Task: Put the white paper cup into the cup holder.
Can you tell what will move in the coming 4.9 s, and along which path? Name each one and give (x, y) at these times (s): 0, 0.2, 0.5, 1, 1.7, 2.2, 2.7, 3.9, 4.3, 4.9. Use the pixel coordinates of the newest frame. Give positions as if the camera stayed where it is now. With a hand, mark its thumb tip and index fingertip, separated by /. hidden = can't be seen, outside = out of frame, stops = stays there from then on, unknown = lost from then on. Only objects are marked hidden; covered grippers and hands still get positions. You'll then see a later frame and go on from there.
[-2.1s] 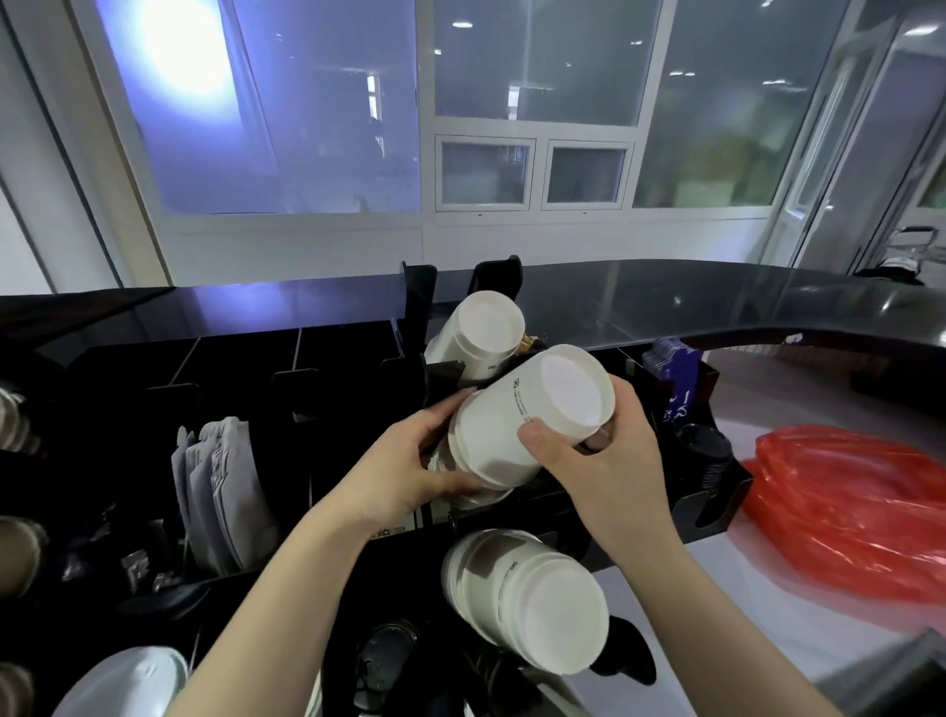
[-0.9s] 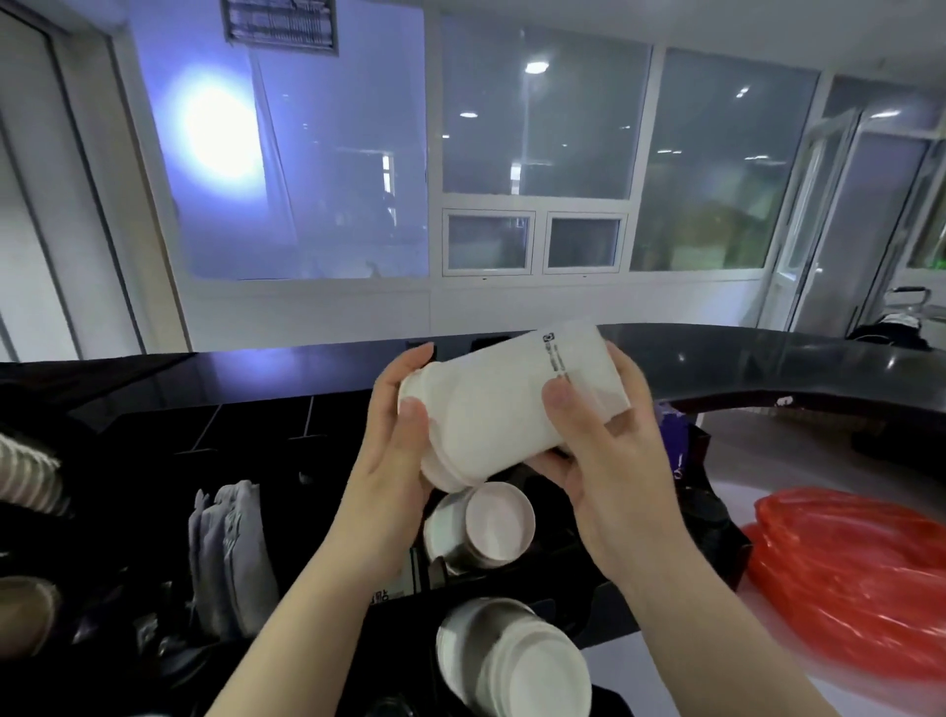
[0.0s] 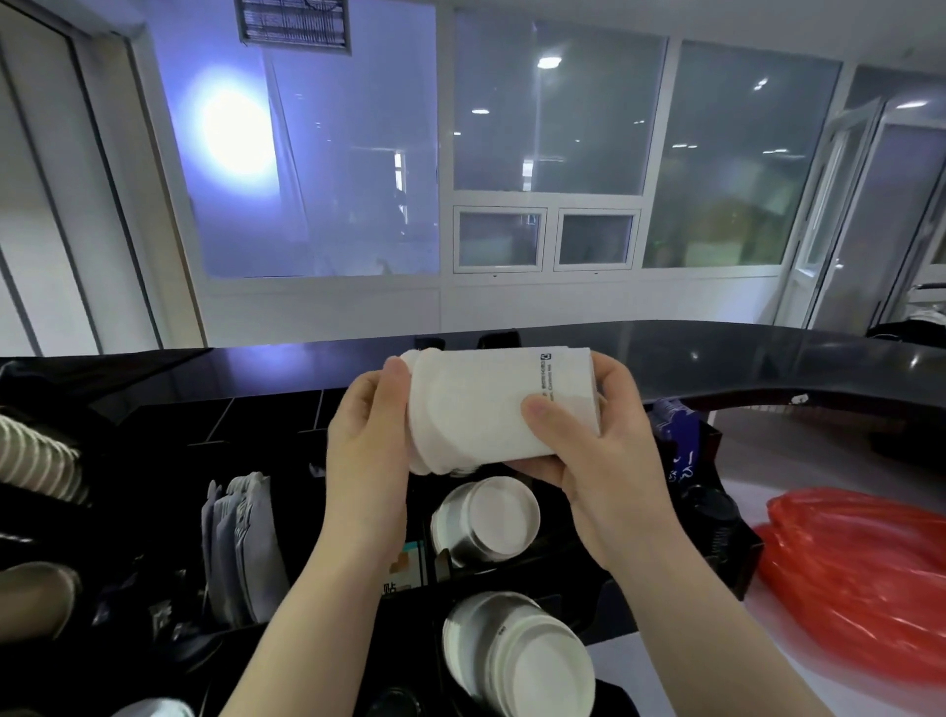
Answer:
white paper cup with black logo: (506, 405) (499, 413) (492, 414) (476, 422) (575, 365) (500, 361) (492, 390) stops
short stack of white paper cups: (412, 412) (400, 420) (390, 426) (373, 421) (372, 400) (367, 415) (403, 455) (493, 510) (481, 512) (490, 508)
left hand: (401, 354)/(433, 366) (413, 376)/(439, 368) (393, 390)/(436, 377) (367, 378)/(414, 375) (282, 358)/(331, 366) (286, 389)/(326, 385) (311, 426)/(366, 415) (405, 513)/(424, 498) (387, 548)/(404, 532) (367, 647)/(394, 626)
right hand: (527, 417)/(550, 365) (522, 419)/(538, 366) (504, 423)/(530, 361) (489, 468)/(514, 370) (585, 390)/(655, 335) (480, 387)/(500, 280) (494, 417)/(485, 341) (501, 555)/(496, 444) (525, 542)/(475, 491) (450, 671)/(409, 591)

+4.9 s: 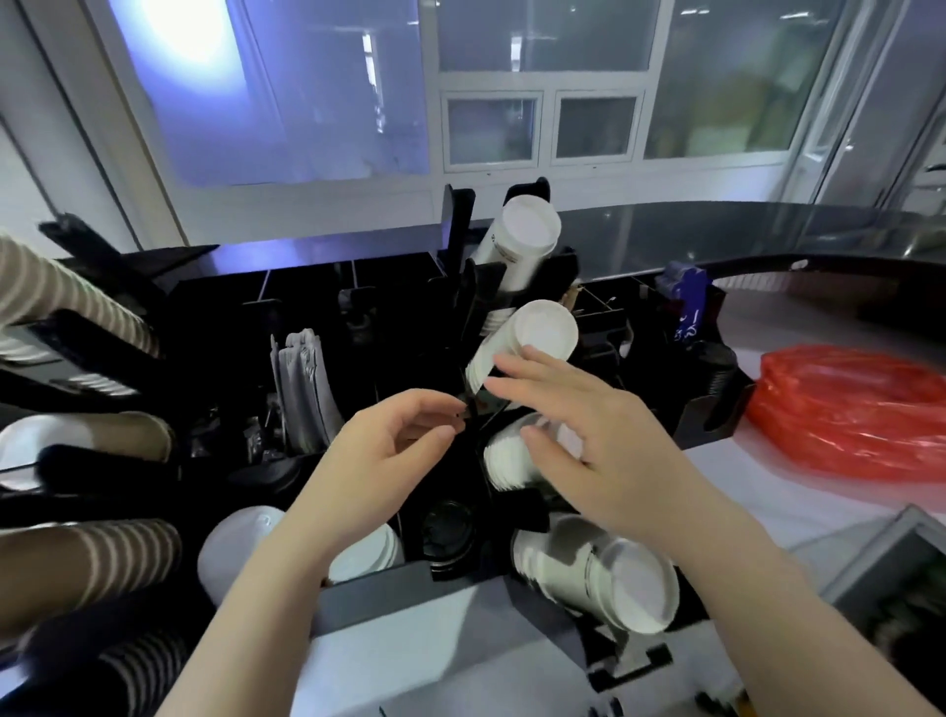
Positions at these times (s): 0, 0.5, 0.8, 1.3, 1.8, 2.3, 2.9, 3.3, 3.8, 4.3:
left hand: (446, 429)/(470, 406) outside/(414, 669) outside outside outside outside outside outside outside outside
right hand: (523, 425)/(483, 374) outside/(407, 680) outside outside outside outside outside outside outside outside

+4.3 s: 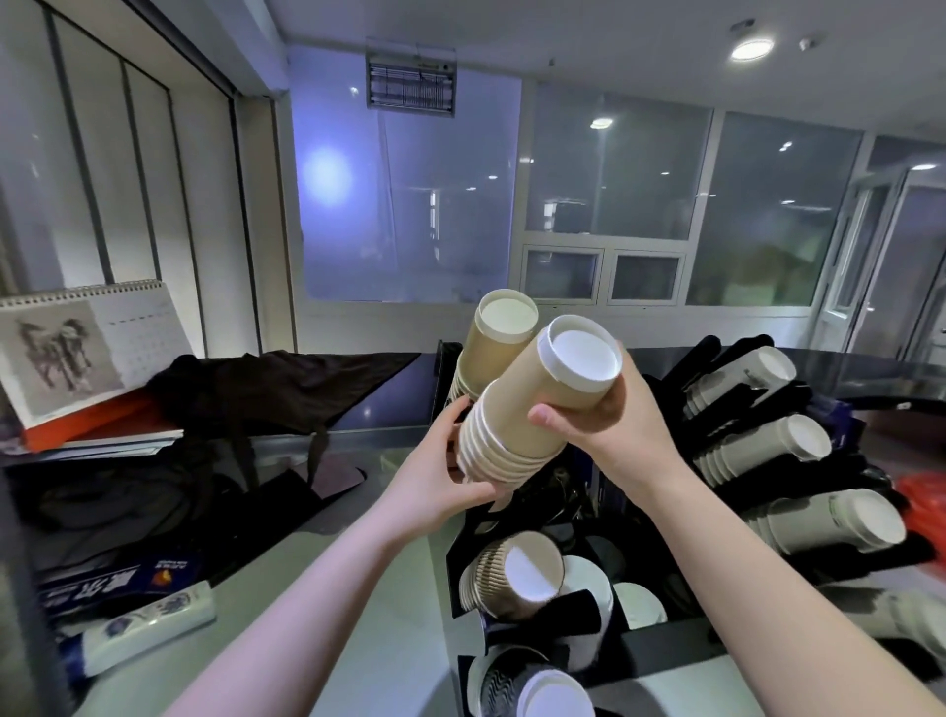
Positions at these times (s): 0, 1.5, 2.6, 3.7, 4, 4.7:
stack of brown paper cups: (537, 402) (509, 455) stops
stack of brown paper cups: (495, 340) (507, 336) (556, 285) (519, 428) (531, 419) (551, 323)
left hand: (507, 493)/(482, 395) (499, 415)/(471, 360) (503, 394)/(481, 318) (477, 488)/(486, 445) (481, 493)/(497, 445) (465, 428)/(478, 379)
right hand: (527, 413)/(560, 339) (479, 410)/(494, 345) (501, 357)/(524, 310) (493, 477)/(511, 412) (504, 460)/(531, 396) (521, 353)/(555, 314)

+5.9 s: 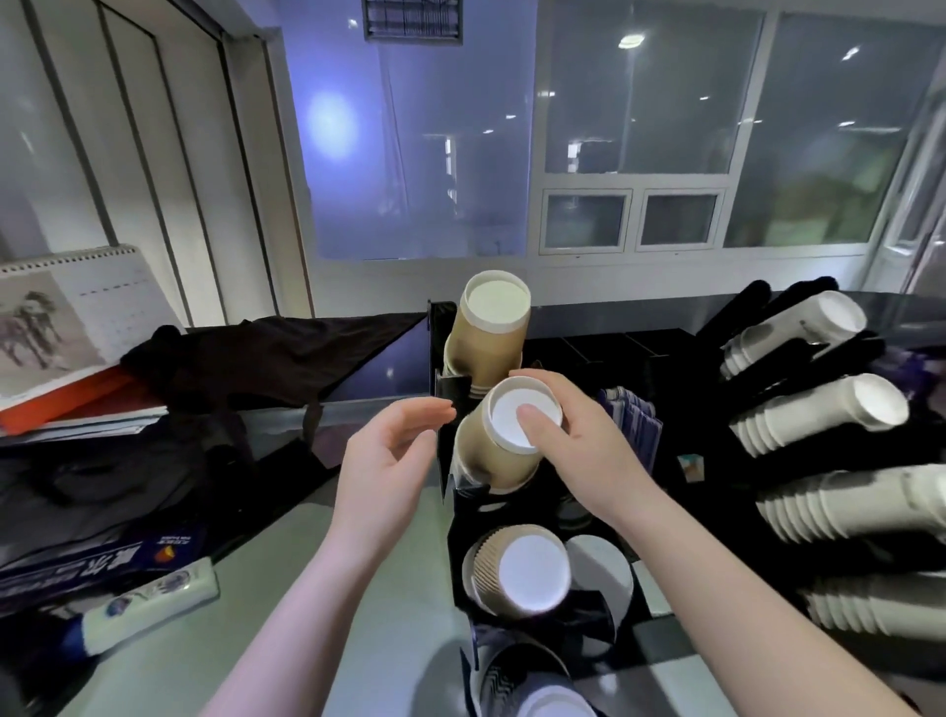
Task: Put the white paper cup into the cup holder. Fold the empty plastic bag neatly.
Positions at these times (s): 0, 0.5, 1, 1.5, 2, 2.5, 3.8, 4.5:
left hand: (424, 438)/(454, 411) (456, 526)/(495, 490) (786, 566)/(879, 527) outside outside outside outside outside
right hand: (520, 409)/(502, 381) (584, 483)/(574, 443) outside/(914, 563) outside unknown

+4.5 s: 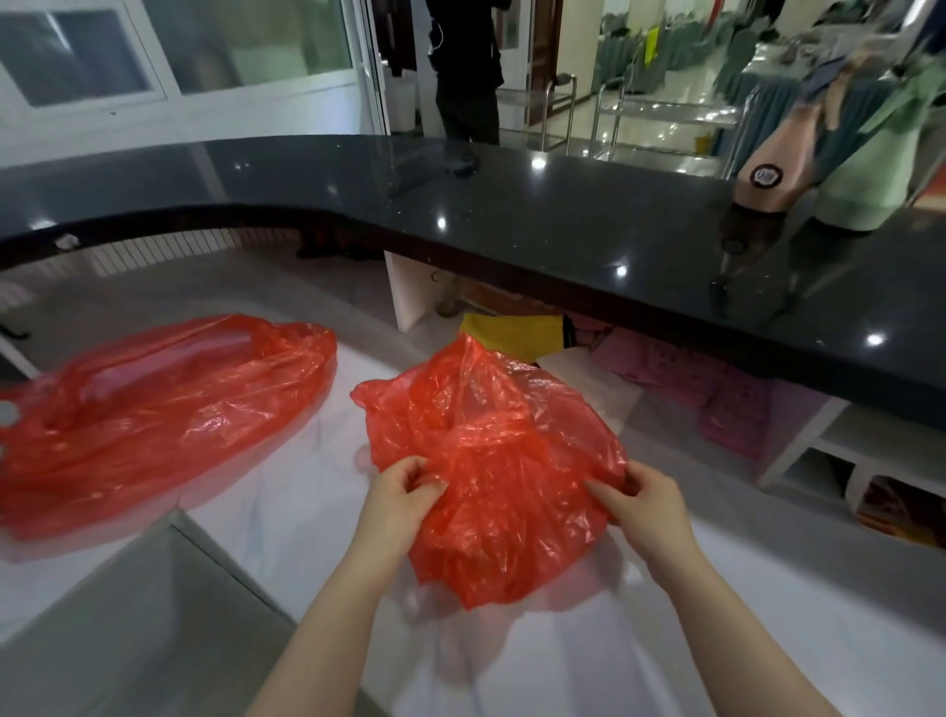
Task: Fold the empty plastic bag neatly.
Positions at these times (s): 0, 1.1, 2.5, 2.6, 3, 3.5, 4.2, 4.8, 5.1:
red plastic bag: (495, 466) (496, 504) (516, 504) (513, 498) (499, 495) (508, 516) (497, 517) (470, 514) (465, 517)
left hand: (440, 478)/(447, 473) (278, 456)/(280, 446) (317, 468)/(327, 448) (318, 471)/(325, 448) (318, 472)/(324, 452) (287, 469)/(280, 464) (256, 454)/(243, 446) (239, 460)/(225, 449) (238, 458)/(228, 448)
right hand: (588, 480)/(593, 479) (695, 698)/(676, 631) (675, 648)/(665, 643) (661, 635)/(637, 627) (603, 615)/(589, 600) (699, 656)/(677, 643) (676, 666)/outside (645, 651)/(675, 637) (666, 650)/(688, 625)

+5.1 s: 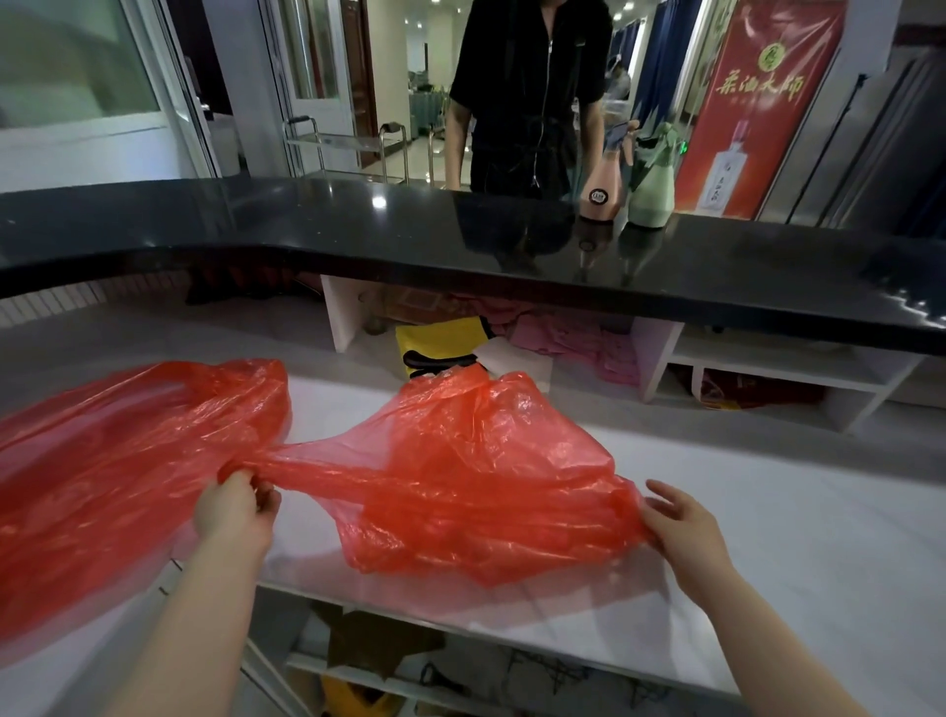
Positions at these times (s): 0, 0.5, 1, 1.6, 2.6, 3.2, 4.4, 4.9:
red plastic bag: (466, 476) (469, 443) (482, 444) (487, 480) (523, 480) (520, 429) (434, 388) (536, 289)
left hand: (253, 478)/(248, 466) (248, 440)/(244, 435) (287, 452)/(278, 443) (274, 459)/(272, 463) (279, 436)/(305, 441) (429, 448)/(461, 439) (334, 314)/(342, 295) (326, 294)/(335, 276)
right hand: (634, 501)/(640, 484) (663, 457)/(658, 451) (632, 459)/(641, 443) (693, 534)/(678, 513) (721, 482)/(698, 457) (615, 389)/(632, 370) (561, 379)/(556, 371) (667, 263)/(699, 259)

